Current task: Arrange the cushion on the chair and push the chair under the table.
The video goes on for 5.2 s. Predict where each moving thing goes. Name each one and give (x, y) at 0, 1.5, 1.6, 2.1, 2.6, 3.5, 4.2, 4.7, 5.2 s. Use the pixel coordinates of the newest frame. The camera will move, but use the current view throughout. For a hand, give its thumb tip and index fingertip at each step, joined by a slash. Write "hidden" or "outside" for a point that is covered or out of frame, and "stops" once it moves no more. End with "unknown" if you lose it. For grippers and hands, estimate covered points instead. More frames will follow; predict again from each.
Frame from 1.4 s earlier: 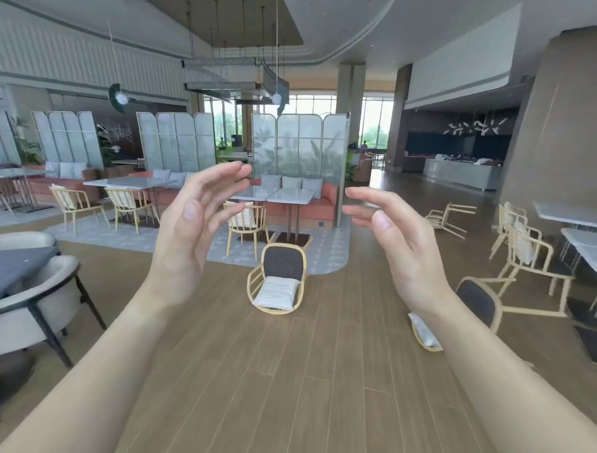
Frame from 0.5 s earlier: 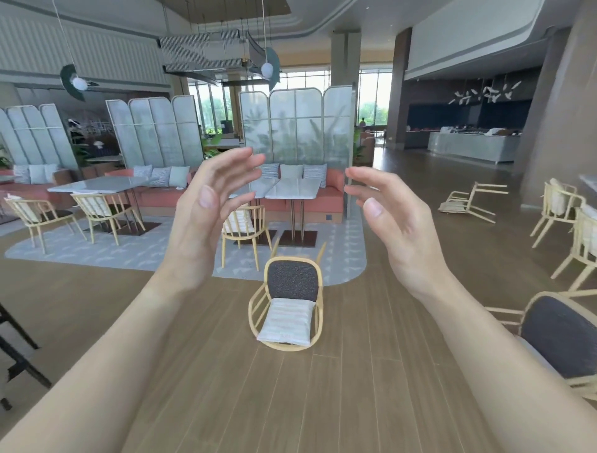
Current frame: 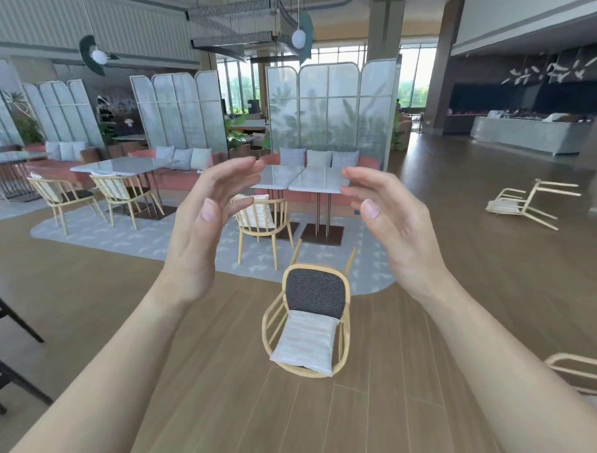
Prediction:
wooden armchair with dark speckled seat: (314, 302) (314, 302) (314, 302) (314, 302) (315, 310) (325, 243) (330, 219) (332, 218) (331, 210)
white striped cushion: (306, 342) (306, 342) (306, 342) (306, 342) (308, 339) (319, 271) (329, 236) (331, 233) (329, 221)
left hand: (219, 190)/(253, 162) (304, 232)/(308, 234) (304, 247)/(307, 249) (304, 314)/(303, 310) (295, 329)/(292, 328) (304, 257)/(303, 260) (315, 226)/(314, 234) (319, 222)/(316, 225) (330, 213)/(330, 219)
right hand: (360, 199)/(346, 174) (321, 239)/(322, 238) (320, 254)/(321, 253) (315, 322)/(322, 316) (319, 338)/(332, 331) (333, 262)/(339, 264) (340, 229)/(338, 233) (340, 226)/(341, 233) (329, 214)/(331, 217)

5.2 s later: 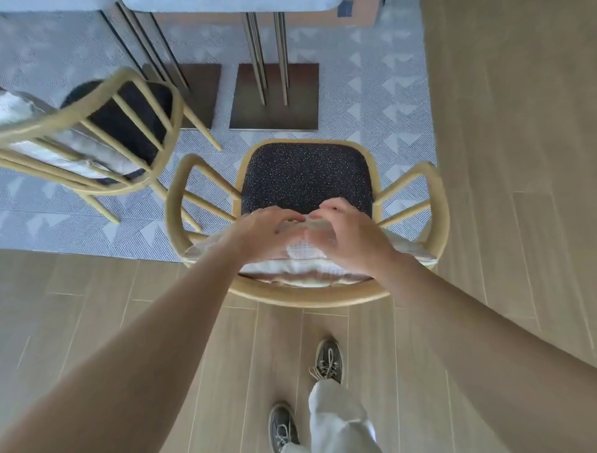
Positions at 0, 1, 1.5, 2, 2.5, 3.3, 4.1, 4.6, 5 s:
wooden armchair with dark speckled seat: (308, 185) (310, 134) (297, 58) (297, 30) (294, 29) (269, 60) (220, 65) (218, 67) (222, 64)
white striped cushion: (308, 260) (320, 179) (310, 99) (312, 73) (315, 71) (294, 109) (242, 112) stops
left hand: (309, 227)/(308, 222) (297, 229)/(290, 223) (296, 146)/(284, 144) (297, 115)/(290, 119) (290, 119)/(285, 125) (261, 154)/(260, 154) (217, 158)/(212, 161) (212, 161)/(211, 163) (215, 157)/(210, 160)
right hand: (304, 231)/(311, 218) (328, 227)/(333, 220) (320, 140)/(326, 139) (319, 116)/(324, 111) (311, 114)/(323, 120) (295, 157)/(297, 159) (241, 154)/(246, 156) (239, 158)/(242, 159) (241, 155)/(248, 155)

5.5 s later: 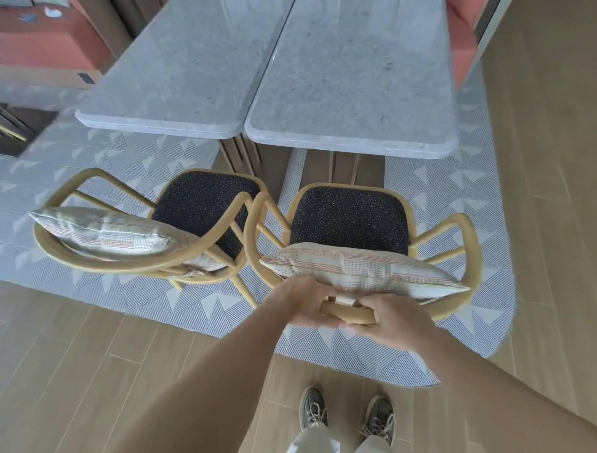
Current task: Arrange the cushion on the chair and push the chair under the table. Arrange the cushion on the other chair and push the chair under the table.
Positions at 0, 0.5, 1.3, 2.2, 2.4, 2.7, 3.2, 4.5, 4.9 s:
wooden armchair with dark speckled seat: (350, 229) (482, 245) (482, 245) hidden hidden hidden hidden hidden hidden
white striped cushion: (362, 273) (471, 325) hidden hidden hidden hidden hidden hidden hidden
left hand: (350, 320)/(334, 302) outside unknown

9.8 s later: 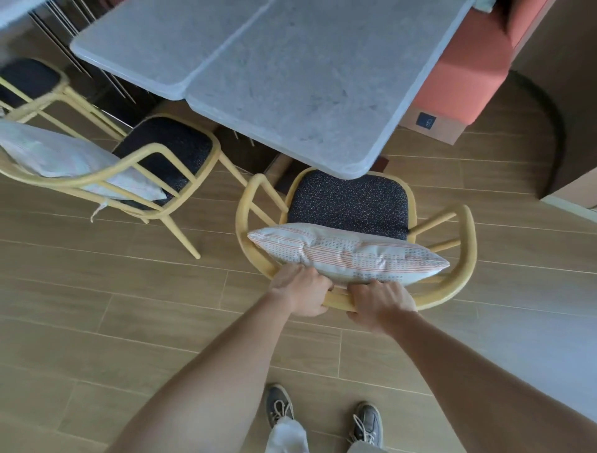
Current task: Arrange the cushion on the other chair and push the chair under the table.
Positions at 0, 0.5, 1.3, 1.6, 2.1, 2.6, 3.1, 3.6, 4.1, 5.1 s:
wooden armchair with dark speckled seat: (350, 213) (326, 208) (330, 206) (324, 208) (261, 215) (237, 211) (222, 208) (190, 191) (187, 191) (177, 192)
white striped cushion: (347, 254) (349, 254) (350, 257) (349, 259) (270, 265) (243, 264) (231, 262) (203, 241) (197, 243) (201, 237)
left hand: (327, 303)/(324, 290) (330, 308)/(325, 291) (330, 320)/(320, 293) (322, 307)/(313, 299) (232, 297)/(230, 290) (203, 297)/(201, 289) (192, 291)/(193, 282) (166, 270)/(169, 262) (158, 274)/(161, 264) (160, 265)/(166, 254)
right hand: (348, 305)/(353, 297) (334, 305)/(343, 282) (333, 314)/(343, 290) (343, 306)/(347, 305) (252, 307)/(261, 307) (221, 306)/(234, 303) (203, 300)/(219, 299) (176, 276)/(191, 276) (170, 280)/(187, 280) (173, 274)/(190, 273)

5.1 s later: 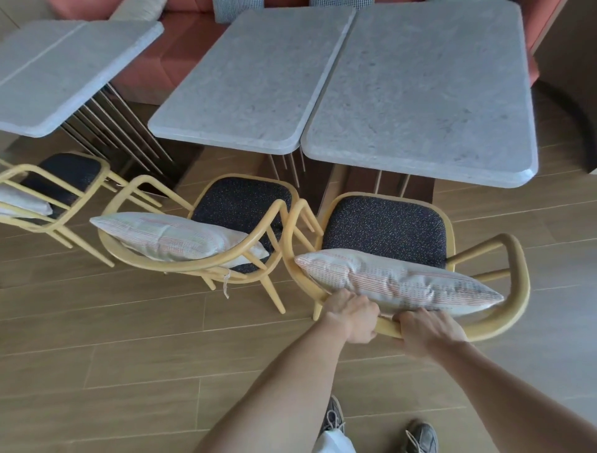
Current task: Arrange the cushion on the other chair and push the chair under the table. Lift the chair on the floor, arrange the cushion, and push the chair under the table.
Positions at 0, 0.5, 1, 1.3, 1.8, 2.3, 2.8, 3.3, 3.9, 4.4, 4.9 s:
wooden armchair with dark speckled seat: (384, 238) (386, 239) (402, 262) (402, 262) (402, 262) hidden hidden hidden hidden hidden hidden
white striped cushion: (396, 282) (394, 284) (383, 293) (383, 293) hidden hidden hidden hidden hidden hidden hidden
left hand: (371, 324)/(362, 310) (373, 330)/(362, 317) (323, 248)/(333, 240) unknown
right hand: (389, 330)/(396, 325) (390, 331)/(395, 326) (391, 284)/(386, 268) (505, 171)/(350, 131) unknown

